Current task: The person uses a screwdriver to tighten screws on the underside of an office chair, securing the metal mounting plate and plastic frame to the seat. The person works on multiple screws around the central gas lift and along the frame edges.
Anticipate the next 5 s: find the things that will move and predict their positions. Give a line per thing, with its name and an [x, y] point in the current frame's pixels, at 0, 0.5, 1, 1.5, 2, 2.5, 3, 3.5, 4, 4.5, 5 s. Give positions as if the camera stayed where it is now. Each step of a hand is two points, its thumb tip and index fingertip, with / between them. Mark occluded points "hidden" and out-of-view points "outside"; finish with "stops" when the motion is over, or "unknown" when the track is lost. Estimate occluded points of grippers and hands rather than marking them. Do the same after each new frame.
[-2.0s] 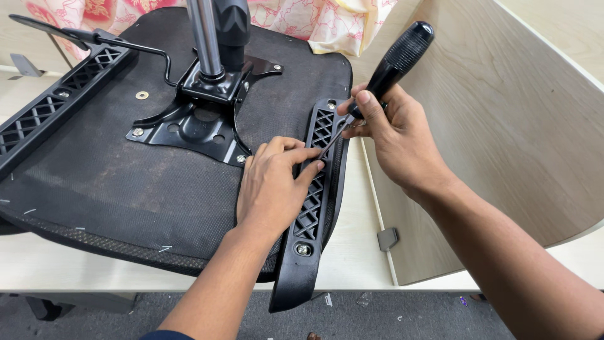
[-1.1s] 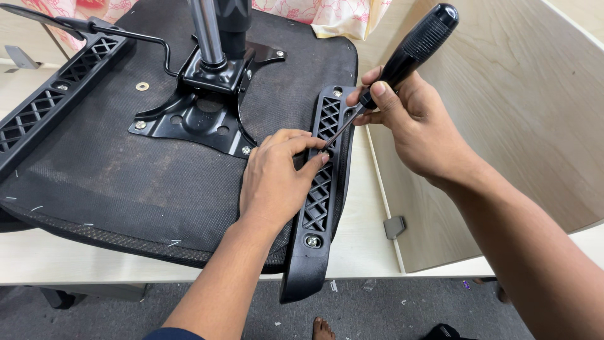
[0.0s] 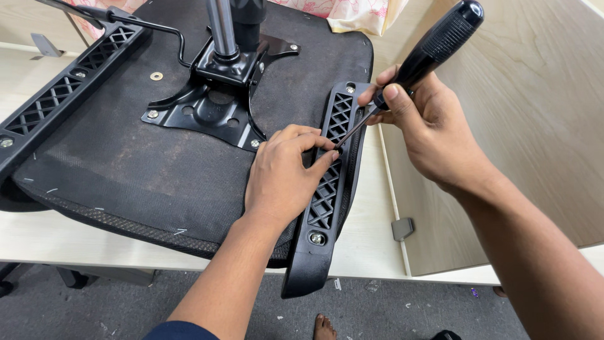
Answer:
black-handled screwdriver: [418, 64] [401, 68] [395, 79] [404, 71] [366, 76] [415, 85] [385, 67] [409, 75] [396, 66] [398, 78] [408, 89]
left hand: [334, 158]/[330, 151] [334, 155]/[327, 150] [339, 158]/[333, 150] [331, 155]/[328, 152] [333, 153]/[326, 148] [332, 156]/[328, 152] [333, 154]/[327, 150] [331, 155]/[327, 152] [332, 156]/[327, 150] [324, 157]/[323, 148] [342, 210]/[317, 157]
right hand: [389, 87]/[377, 82] [365, 115]/[358, 101] [356, 112]/[373, 95] [380, 92]/[372, 81] [335, 119]/[348, 87] [363, 104]/[364, 96] [347, 102]/[348, 96] [366, 100]/[366, 88] [365, 101]/[356, 97] [350, 106]/[360, 92] [365, 114]/[360, 111]

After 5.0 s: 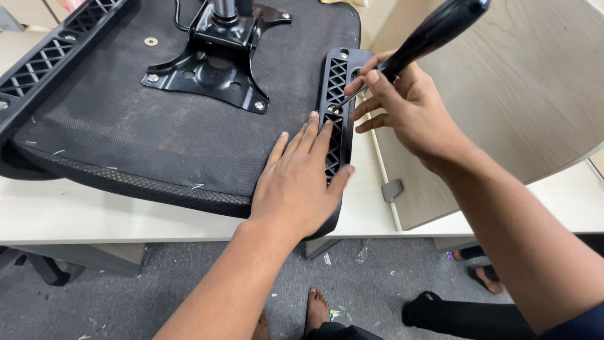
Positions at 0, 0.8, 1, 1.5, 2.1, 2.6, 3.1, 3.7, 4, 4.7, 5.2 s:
black-handled screwdriver: [413, 49] [436, 115] [444, 105] [476, 109] [439, 102] [401, 63] [386, 58] [389, 76] [405, 83] [413, 91] [390, 92]
left hand: [350, 168]/[324, 120] [327, 189]/[322, 141] [332, 188]/[326, 141] [340, 191]/[329, 140] [345, 191]/[330, 138] [328, 156]/[326, 142] [317, 178]/[322, 158] [330, 193]/[328, 178] [330, 195]/[329, 183] [332, 193]/[324, 182] [327, 188]/[324, 179]
right hand: [373, 73]/[366, 73] [385, 91]/[360, 111] [394, 78]/[368, 105] [421, 83]/[392, 118] [386, 127]/[389, 112] [387, 69]/[378, 97] [365, 81]/[353, 93] [364, 103]/[351, 113] [380, 110]/[363, 115] [383, 118]/[365, 118] [357, 151]/[344, 134]

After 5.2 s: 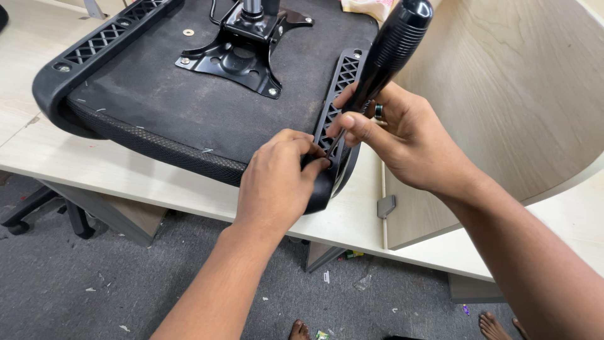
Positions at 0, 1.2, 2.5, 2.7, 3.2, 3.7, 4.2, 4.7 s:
black-handled screwdriver: [378, 68] [363, 71] [378, 72] [386, 76] [377, 78] [389, 76] [375, 74] [375, 73]
left hand: [321, 164]/[320, 158] [307, 179]/[275, 176] [318, 165]/[317, 170] [316, 165]/[319, 170] [318, 164]/[329, 176] [321, 162]/[330, 173] [319, 171]/[268, 156] [329, 158]/[322, 158]
right hand: [344, 120]/[336, 107] [340, 112]/[328, 106] [350, 104]/[343, 93] [360, 107]/[351, 99] [347, 117]/[345, 100] [345, 116]/[347, 93] [344, 115]/[341, 104] [338, 109]/[338, 93]

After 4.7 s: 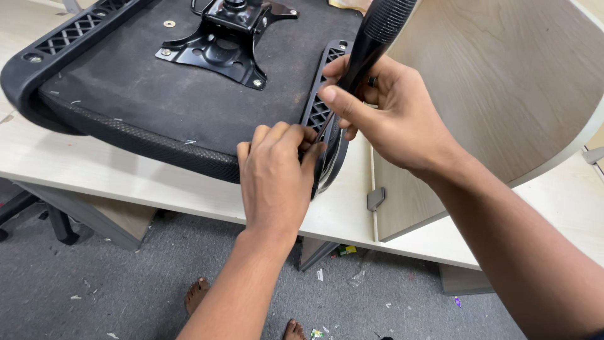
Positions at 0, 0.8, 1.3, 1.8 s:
black-handled screwdriver: [363, 58] [380, 65] [371, 58] [356, 58]
right hand: [326, 94]/[327, 79] [335, 92]/[328, 75] [347, 89]/[338, 60] [337, 94]/[328, 60]

